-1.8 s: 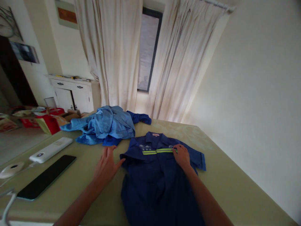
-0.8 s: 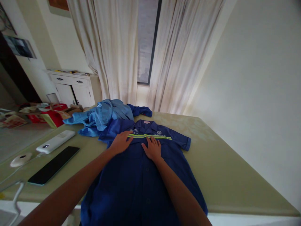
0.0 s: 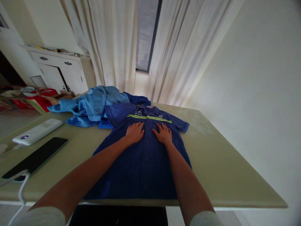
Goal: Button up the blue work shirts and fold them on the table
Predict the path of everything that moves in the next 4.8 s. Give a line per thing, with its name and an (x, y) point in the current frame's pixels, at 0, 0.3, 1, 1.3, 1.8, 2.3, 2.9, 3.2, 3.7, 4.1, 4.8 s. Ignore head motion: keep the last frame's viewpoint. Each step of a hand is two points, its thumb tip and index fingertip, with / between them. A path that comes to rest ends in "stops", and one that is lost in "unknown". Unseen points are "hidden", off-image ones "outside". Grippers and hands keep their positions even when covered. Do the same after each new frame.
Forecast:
left hand: (143, 130)/(144, 125) (143, 134)/(143, 127) (141, 146)/(141, 147) (135, 166)/(136, 155) (143, 155)/(141, 157) (143, 145)/(140, 148) (139, 153)/(140, 154) (138, 154)/(139, 154) (140, 153)/(141, 152) (141, 152)/(141, 151) (140, 147)/(140, 147)
right hand: (154, 129)/(158, 124) (150, 137)/(151, 137) (145, 151)/(146, 155) (139, 154)/(140, 155) (141, 138)/(143, 140) (145, 148)/(146, 146) (141, 153)/(144, 155) (142, 155)/(145, 156) (145, 152)/(148, 154) (143, 152)/(149, 156) (143, 148)/(148, 154)

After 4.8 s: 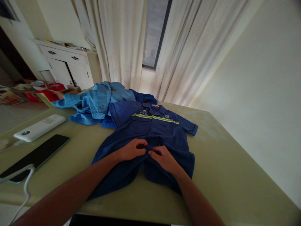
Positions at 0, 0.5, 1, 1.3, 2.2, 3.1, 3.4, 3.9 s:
right hand: (149, 153)/(154, 160) (149, 152)/(149, 154) (149, 151)/(151, 155) stops

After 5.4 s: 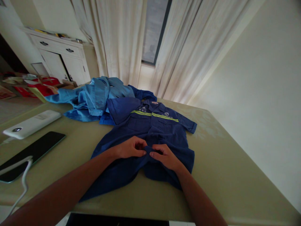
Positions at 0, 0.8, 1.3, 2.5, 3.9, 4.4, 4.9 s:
right hand: (150, 153)/(154, 158) (150, 158)/(152, 162) (151, 155)/(158, 159) (151, 151)/(153, 153) (154, 152)/(152, 150) (155, 152)/(153, 151) (154, 150)/(152, 148)

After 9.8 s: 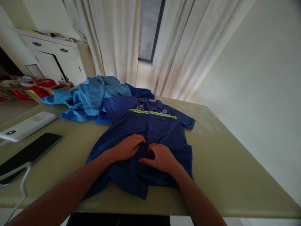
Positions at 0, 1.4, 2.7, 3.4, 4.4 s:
left hand: (138, 147)/(147, 145) (147, 147)/(146, 147) (146, 144)/(148, 146) (145, 144)/(148, 148) (144, 146)/(149, 146)
right hand: (141, 161)/(150, 156) (151, 144)/(150, 145) (150, 147)/(151, 149) (151, 147)/(152, 149) (152, 143)/(151, 141)

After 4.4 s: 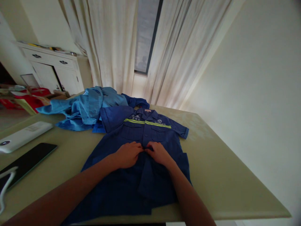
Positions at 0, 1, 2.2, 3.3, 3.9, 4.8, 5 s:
navy work shirt with yellow reflective stripe: (143, 144) (146, 141) (146, 141) (146, 140) (146, 141) (145, 150) (145, 151)
left hand: (139, 152)/(145, 152) (147, 143)/(147, 145) (147, 142)/(147, 142) (147, 142)/(150, 143) (144, 141)/(147, 140) (142, 141)/(146, 144) (141, 143)/(148, 143)
right hand: (147, 150)/(147, 148) (149, 145)/(149, 145) (150, 144)/(149, 144) (149, 145)/(149, 146) (151, 146)/(149, 146) (146, 143)/(148, 145) (144, 148)/(148, 145)

